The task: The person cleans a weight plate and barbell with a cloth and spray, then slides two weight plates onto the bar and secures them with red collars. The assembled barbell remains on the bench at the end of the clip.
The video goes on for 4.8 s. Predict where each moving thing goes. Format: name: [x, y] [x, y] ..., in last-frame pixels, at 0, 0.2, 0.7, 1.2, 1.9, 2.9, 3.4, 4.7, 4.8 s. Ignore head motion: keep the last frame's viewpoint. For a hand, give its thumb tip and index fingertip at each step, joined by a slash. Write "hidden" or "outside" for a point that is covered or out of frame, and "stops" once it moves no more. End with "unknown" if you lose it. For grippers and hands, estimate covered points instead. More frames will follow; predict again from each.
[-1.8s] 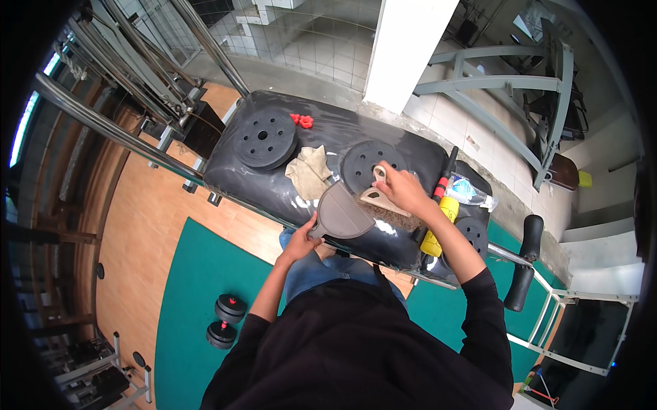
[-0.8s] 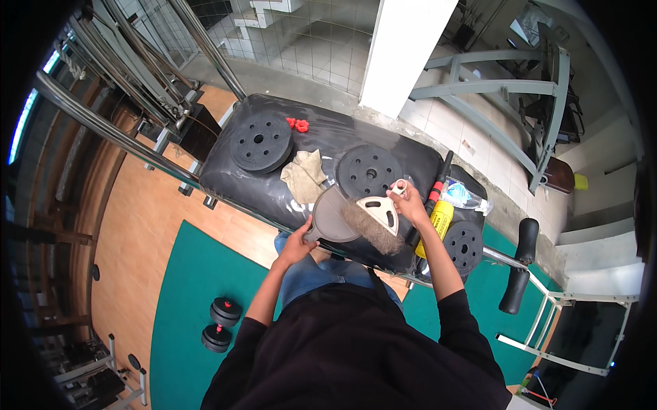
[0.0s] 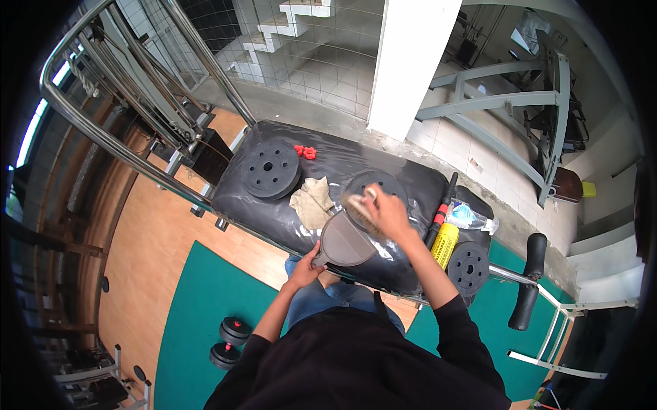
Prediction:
hand brush with cream handle: [361, 209] [394, 185] [379, 202] [339, 213] [270, 169] [287, 144] [280, 134] stops
small grey dustpan: [344, 243] [346, 243] [347, 242] [320, 236] [263, 161] hidden hidden hidden hidden
clear spray bottle: [470, 217] [470, 217] [470, 217] [470, 217] [470, 217] [470, 217] [470, 217] [458, 232] [458, 231]
left hand: [325, 269]/[317, 239] [328, 270]/[321, 240] [327, 267]/[320, 238] [307, 270]/[302, 257] [269, 206]/[274, 202] [276, 162]/[275, 163] [265, 153]/[264, 155] [386, 227]/[384, 228] [383, 226]/[381, 227]
right hand: [366, 199]/[369, 193] [381, 196]/[379, 190] [368, 215]/[364, 211] [351, 227]/[347, 220] [278, 195]/[273, 185] [323, 194]/[326, 193] [312, 188]/[319, 184] [479, 224]/[476, 238] [482, 224]/[478, 234]

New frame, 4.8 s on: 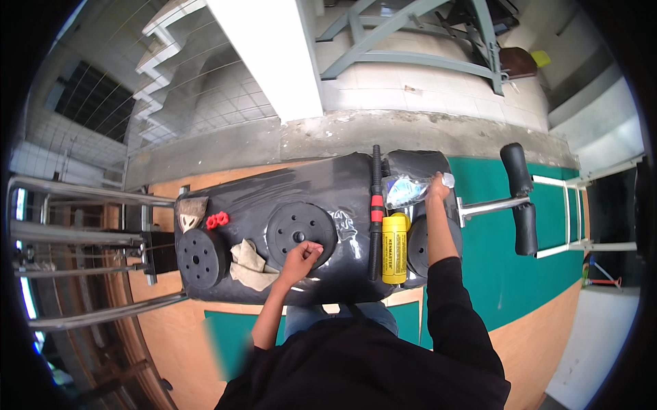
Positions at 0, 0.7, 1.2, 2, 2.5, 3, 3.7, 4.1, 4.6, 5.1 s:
clear spray bottle: [413, 190] [422, 198] [394, 241] [356, 324] [385, 288] [444, 183] [422, 187] stops
yellow plastic canister: [394, 249] [394, 249] [394, 249] [394, 249] [394, 249] [394, 249] [394, 249] [408, 281] [417, 269] [427, 226]
left hand: [320, 250]/[320, 249] [281, 255]/[284, 251] [280, 250]/[282, 247] [273, 254]/[276, 249] [290, 247]/[294, 243] [310, 241]/[313, 237] [343, 241]/[330, 224] [392, 276]/[394, 269] [413, 260]/[409, 254] [390, 233]/[386, 223]
right hand: [436, 169]/[437, 179] [453, 161]/[450, 153] [417, 196]/[411, 181] [339, 284]/[346, 282] [409, 253]/[422, 242] [470, 157]/[474, 172] [432, 185]/[455, 191] [407, 261]/[411, 255] [401, 285]/[429, 267] [414, 237]/[441, 227]

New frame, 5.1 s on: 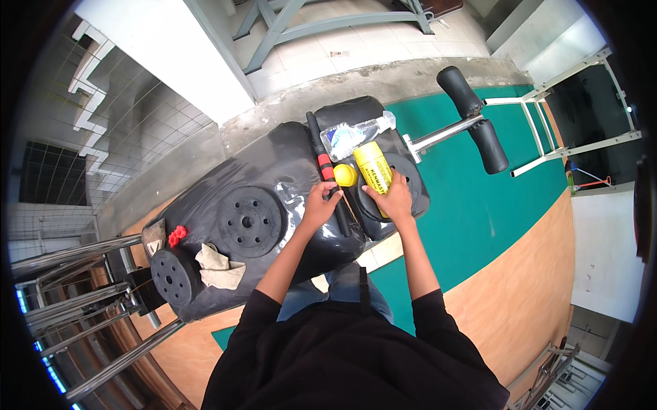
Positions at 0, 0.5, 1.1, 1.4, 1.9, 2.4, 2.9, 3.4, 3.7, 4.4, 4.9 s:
yellow plastic canister: [375, 173] [342, 176] [320, 197] stops
beige cloth: [219, 268] [219, 268] [219, 268] [220, 264] [221, 261] [174, 206] [213, 229] [240, 214] [252, 210] [205, 180] [256, 211]
left hand: [340, 193]/[334, 184] [318, 209]/[314, 205] [262, 258]/[260, 251] [230, 283]/[226, 280] [211, 268]/[205, 260] [131, 182]/[118, 182] [199, 289]/[194, 279] [203, 219]/[191, 209] [244, 253]/[233, 240] [183, 171]/[188, 168] [205, 206]/[200, 199]
right hand: [364, 189]/[392, 171] [334, 186]/[365, 171] [267, 241]/[267, 225] [232, 272]/[228, 265] [242, 241]/[239, 237] [208, 132]/[199, 114] [315, 249]/[303, 246] [287, 170]/[278, 152] [305, 224]/[295, 208] [212, 154]/[220, 152] [283, 159]/[289, 147]

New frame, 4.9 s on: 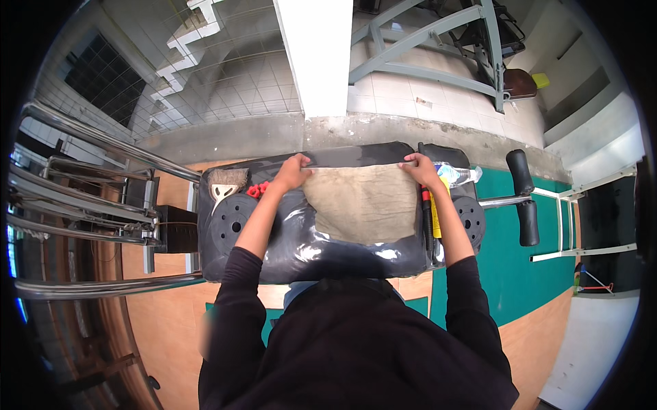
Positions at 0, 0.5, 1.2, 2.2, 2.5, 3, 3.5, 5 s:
beige cloth: [361, 202] [357, 207] [352, 202] [354, 217] [350, 198] [352, 191] [363, 185] [366, 230]
left hand: [315, 176]/[311, 168] [332, 238]/[332, 230] [328, 156]/[330, 152] [301, 247]/[305, 242] [314, 194]/[302, 173] [316, 202]/[315, 202] [371, 172]/[366, 173] [326, 213]/[323, 211]
right hand: [402, 171]/[408, 164] [387, 238]/[389, 222] [400, 212]/[408, 211] [415, 252]/[423, 244] [397, 195]/[404, 179] [393, 205]/[393, 201] [370, 194]/[365, 184] [375, 242]/[365, 227]

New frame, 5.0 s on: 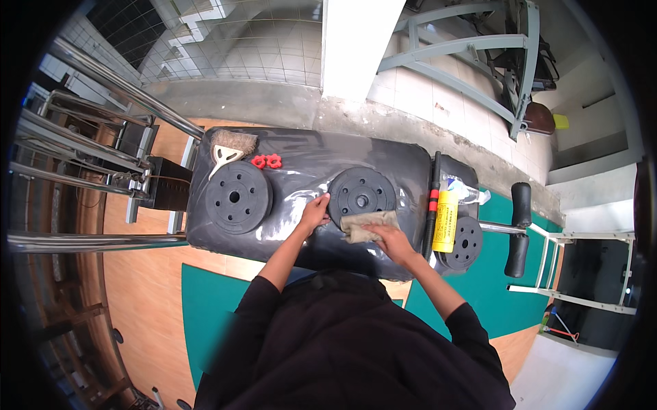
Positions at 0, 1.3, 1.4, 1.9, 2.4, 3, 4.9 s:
beige cloth: [368, 225] [365, 174] [353, 181] [357, 166] [365, 214] [383, 185] [395, 188]
left hand: [328, 197]/[324, 194] [347, 227]/[328, 200] [344, 229]/[327, 204] [343, 230]/[325, 200] [337, 229]/[322, 201] [327, 204]/[320, 199] [346, 204]/[329, 207]
right hand: [372, 239]/[366, 221] [361, 182]/[353, 162] [348, 195]/[340, 177] [366, 169]/[354, 158] [369, 224]/[355, 219] [385, 201]/[372, 189] [396, 205]/[393, 184]

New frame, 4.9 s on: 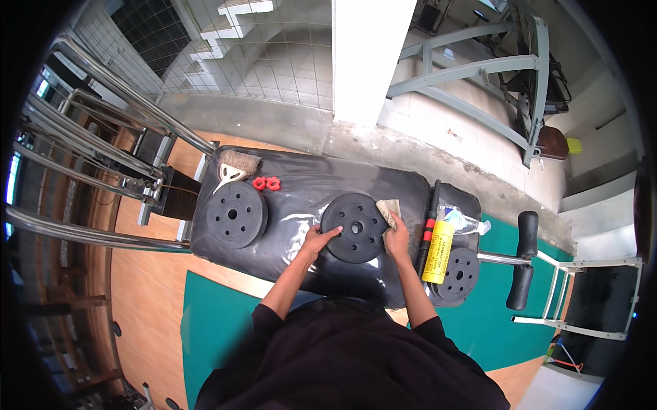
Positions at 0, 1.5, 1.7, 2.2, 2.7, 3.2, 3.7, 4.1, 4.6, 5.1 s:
clear spray bottle: [462, 222] [462, 222] [459, 218] [490, 202] [392, 302] [357, 314] [353, 299] [432, 300] [498, 229] [460, 220]
beige cloth: [389, 213] [394, 248] [394, 248] [394, 248] [394, 248] [394, 248] [394, 248] [394, 248] [394, 248] [392, 253]
left hand: [340, 226]/[326, 228] [383, 227]/[380, 226] [386, 224]/[386, 223] [339, 220]/[341, 219] [296, 221]/[299, 222] [291, 218]/[294, 220] [288, 217]/[291, 218] [325, 214]/[326, 215] [396, 223]/[395, 222] [389, 241]/[394, 219]
right hand: [391, 230]/[390, 209] [473, 216]/[470, 226] [471, 210]/[465, 215] [514, 193]/[512, 185] [392, 258]/[390, 255] [351, 278]/[356, 275] [339, 263]/[347, 264] [437, 268]/[452, 257] [518, 223]/[512, 230] [471, 213]/[466, 221]

